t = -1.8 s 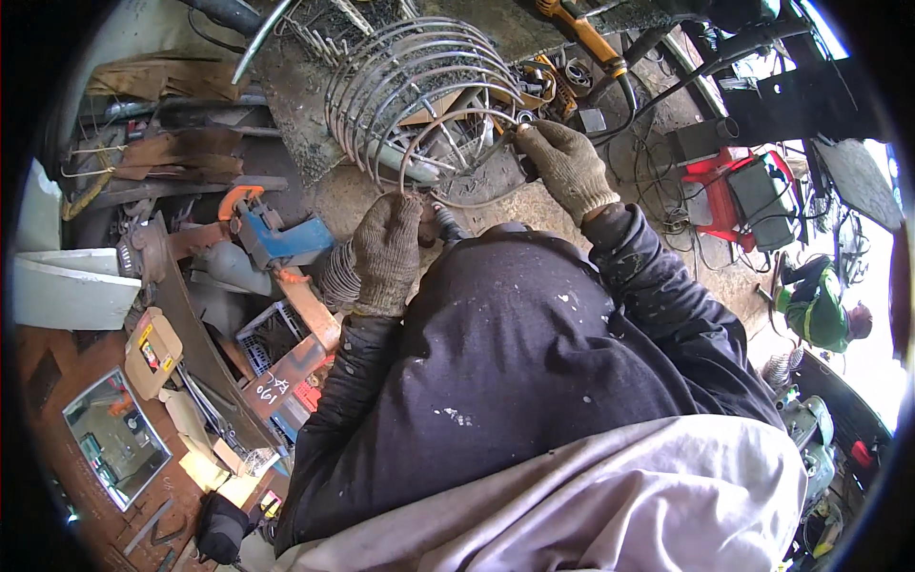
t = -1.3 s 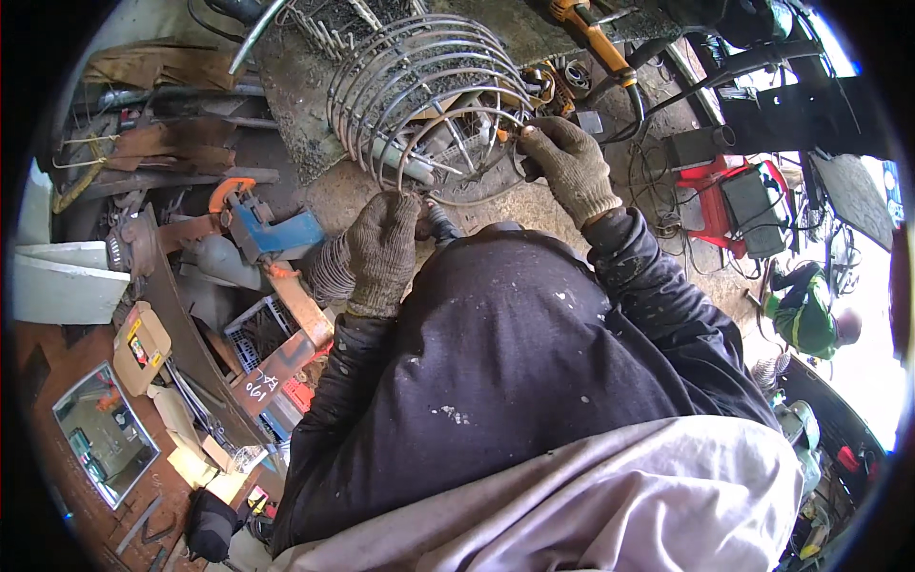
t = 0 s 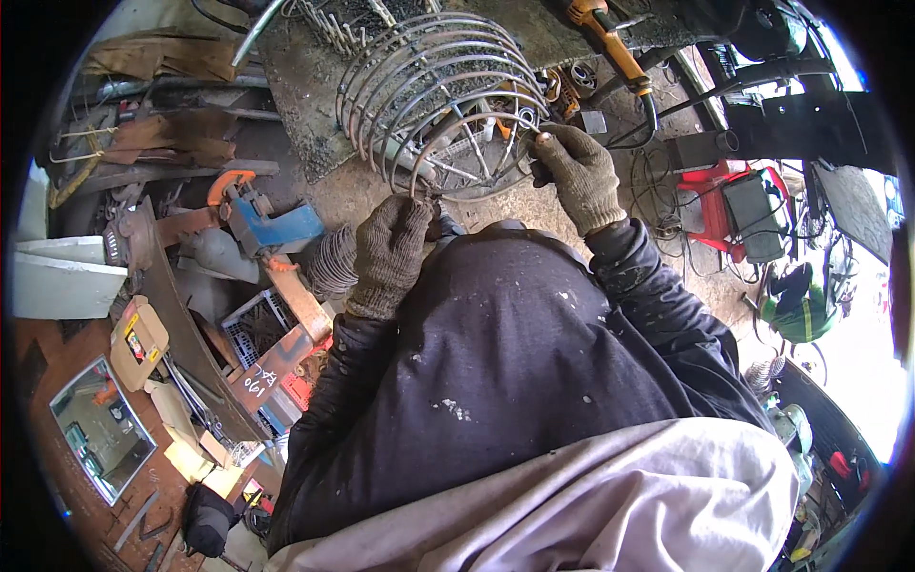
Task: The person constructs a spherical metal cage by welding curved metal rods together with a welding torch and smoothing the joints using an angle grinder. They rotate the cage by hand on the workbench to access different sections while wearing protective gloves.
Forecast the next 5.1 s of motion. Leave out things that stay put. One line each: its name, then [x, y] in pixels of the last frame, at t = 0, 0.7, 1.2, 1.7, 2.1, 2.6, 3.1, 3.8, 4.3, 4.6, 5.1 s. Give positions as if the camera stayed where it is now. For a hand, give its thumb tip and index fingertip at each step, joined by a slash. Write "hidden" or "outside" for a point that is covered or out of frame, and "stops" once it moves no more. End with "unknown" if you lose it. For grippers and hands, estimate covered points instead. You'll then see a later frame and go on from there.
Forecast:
curved metal rod: [457, 120] [459, 119] [458, 119] [459, 119] [457, 119] [459, 119] [458, 118] [460, 121] [458, 121] [462, 123] [468, 146]
right hand: [538, 140]/[532, 137] [539, 140]/[533, 137] [537, 140]/[532, 137] [539, 139]/[531, 138] [538, 139]/[532, 137] [540, 139]/[533, 137] [539, 138]/[534, 137] [541, 140]/[537, 136] [540, 139]/[533, 141] [541, 141]/[535, 139] [551, 155]/[546, 156]

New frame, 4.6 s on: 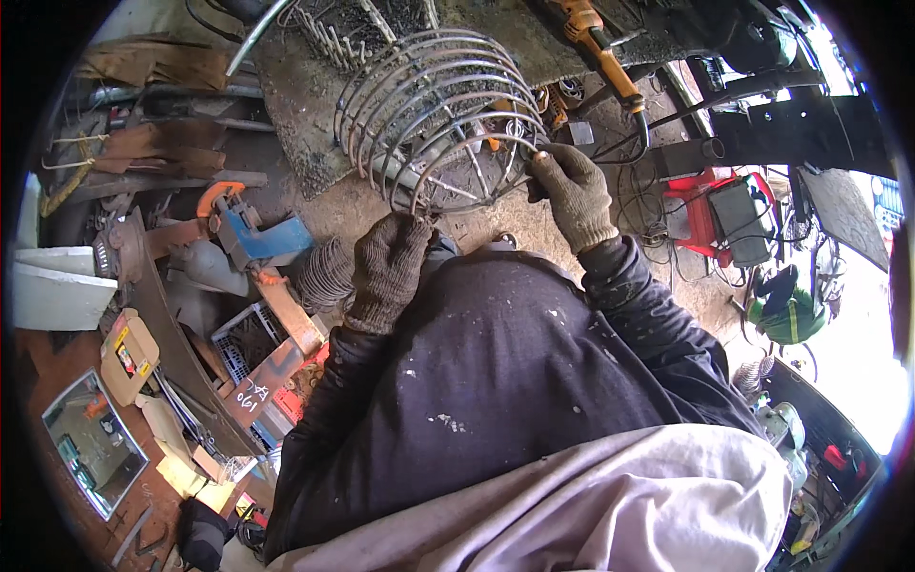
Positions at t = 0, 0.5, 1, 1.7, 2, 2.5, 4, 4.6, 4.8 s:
curved metal rod: [460, 142] [468, 169] [415, 159] [244, 83] [288, 81] [305, 64] [313, 85] stops
left hand: [421, 225]/[423, 224] [428, 243]/[425, 242] [332, 245]/[340, 229] [268, 144]/[253, 133] [294, 122]/[280, 114] [307, 117]/[293, 104] [411, 195]/[386, 204] [402, 207]/[374, 188] [398, 200]/[378, 189]
right hand: [537, 159]/[530, 157] [547, 173]/[541, 173] [513, 188]/[523, 149] [554, 153]/[567, 125] [565, 175]/[574, 152] [561, 179]/[566, 156] [524, 122]/[535, 119] stops

